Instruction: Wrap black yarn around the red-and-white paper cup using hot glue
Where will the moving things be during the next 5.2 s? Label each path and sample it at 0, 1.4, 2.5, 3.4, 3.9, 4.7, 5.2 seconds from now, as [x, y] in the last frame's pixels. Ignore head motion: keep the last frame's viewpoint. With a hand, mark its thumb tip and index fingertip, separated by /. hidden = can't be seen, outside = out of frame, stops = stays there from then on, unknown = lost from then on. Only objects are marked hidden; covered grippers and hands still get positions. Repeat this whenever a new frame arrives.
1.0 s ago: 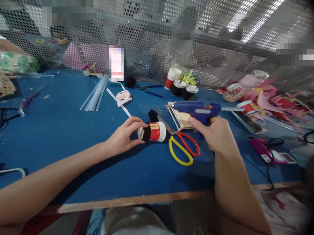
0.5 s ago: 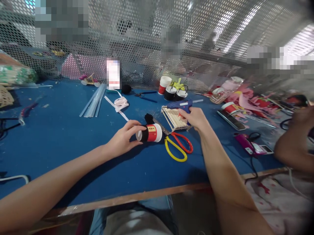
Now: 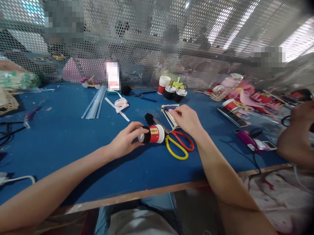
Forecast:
red-and-white paper cup with black yarn band: [152, 134] [157, 146] [157, 145] [158, 146] [150, 126] [152, 111] [150, 128]
blue hot glue gun: [171, 108] [178, 110] [178, 110] [178, 110] [178, 110] [178, 109] [182, 103]
left hand: [143, 141]/[148, 132] [149, 153]/[151, 138] [150, 149]/[149, 136] [149, 153]/[157, 139] [141, 134]/[142, 120] [145, 120]/[145, 105] [142, 136]/[146, 124]
right hand: [170, 111]/[171, 115] [157, 119]/[158, 124] [153, 128]/[157, 132] [149, 128]/[151, 132] [177, 106]/[176, 111] [182, 115]/[182, 114] [182, 114]/[185, 108]

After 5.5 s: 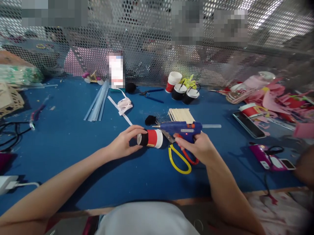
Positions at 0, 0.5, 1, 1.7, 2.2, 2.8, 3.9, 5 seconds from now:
blue hot glue gun: [183, 129] [174, 142] [171, 146] [171, 147] [172, 148] [174, 144] stops
right hand: [176, 138]/[175, 138] [170, 149]/[172, 148] [168, 151]/[169, 151] [171, 151]/[171, 150] [172, 153]/[173, 152] [172, 149]/[175, 151] [172, 151]/[176, 153] [173, 151]/[174, 151]

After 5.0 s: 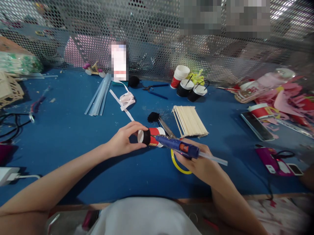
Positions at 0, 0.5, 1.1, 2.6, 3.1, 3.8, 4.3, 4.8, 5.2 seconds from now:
red-and-white paper cup with black yarn band: [152, 137] [154, 140] [151, 135] [154, 139] [156, 143] [158, 149] stops
blue hot glue gun: [180, 147] [179, 143] [180, 148] [202, 110] [194, 118] stops
left hand: [145, 145]/[148, 130] [145, 148]/[151, 139] [145, 142]/[146, 128] [146, 148]/[150, 136] [146, 151]/[152, 142] [149, 156]/[154, 140] [148, 159]/[155, 147] [148, 157]/[156, 145] [148, 157]/[153, 142]
right hand: [176, 152]/[178, 151] [176, 149]/[179, 151] [176, 153]/[178, 153] [198, 117]/[201, 123] [181, 123]/[178, 126] [163, 126]/[162, 129] [152, 137]/[150, 141] [158, 130]/[156, 135] [155, 138]/[157, 139]

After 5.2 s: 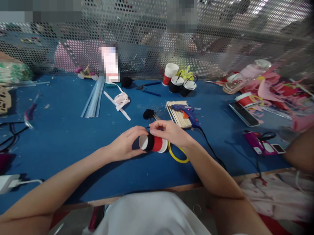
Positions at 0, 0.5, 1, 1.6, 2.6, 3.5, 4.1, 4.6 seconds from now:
right hand: [151, 131]/[153, 133] [155, 122]/[153, 120] [153, 125]/[151, 123] [152, 126]/[149, 125] [150, 130]/[148, 127] [161, 121]/[158, 120] [188, 116]/[189, 114] [189, 116]/[191, 111]

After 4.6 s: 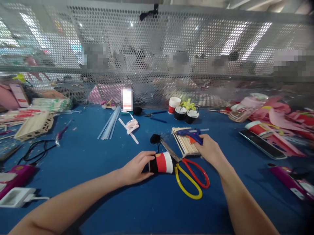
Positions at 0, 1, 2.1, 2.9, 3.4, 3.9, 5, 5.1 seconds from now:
red-and-white paper cup with black yarn band: [160, 163] [158, 157] [153, 158] [150, 152] stops
blue hot glue gun: [191, 134] [190, 129] [177, 157] [173, 158] [172, 162] [172, 164] [174, 164] [175, 163]
left hand: [152, 174]/[156, 159] [151, 168]/[153, 154] [146, 165]/[150, 152] [146, 161]/[148, 146] [145, 161]/[148, 147] [146, 161]/[148, 147] stops
right hand: [195, 142]/[197, 137] [187, 142]/[188, 141] [172, 164]/[177, 168] [168, 166]/[172, 164] [170, 168]/[170, 165] [170, 168]/[172, 170] [172, 167]/[172, 170] [172, 168]/[173, 167]

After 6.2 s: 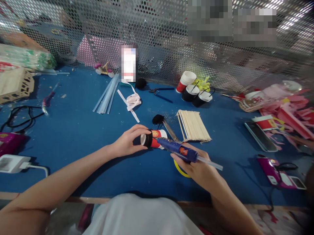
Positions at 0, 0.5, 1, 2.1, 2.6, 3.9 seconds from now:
red-and-white paper cup with black yarn band: [154, 138] [154, 137] [154, 138] [155, 142] [154, 141] [158, 154]
blue hot glue gun: [180, 150] [179, 152] [180, 153] [189, 143] [199, 119] [197, 126]
left hand: [147, 148]/[151, 133] [148, 145]/[149, 130] [148, 146]/[149, 130] [148, 150]/[152, 135] [147, 150]/[151, 136] [149, 160]/[153, 142]
right hand: [174, 156]/[177, 154] [175, 158]/[176, 155] [174, 158]/[178, 157] [180, 148]/[181, 145] [197, 121]/[200, 125] [163, 128]/[164, 133]

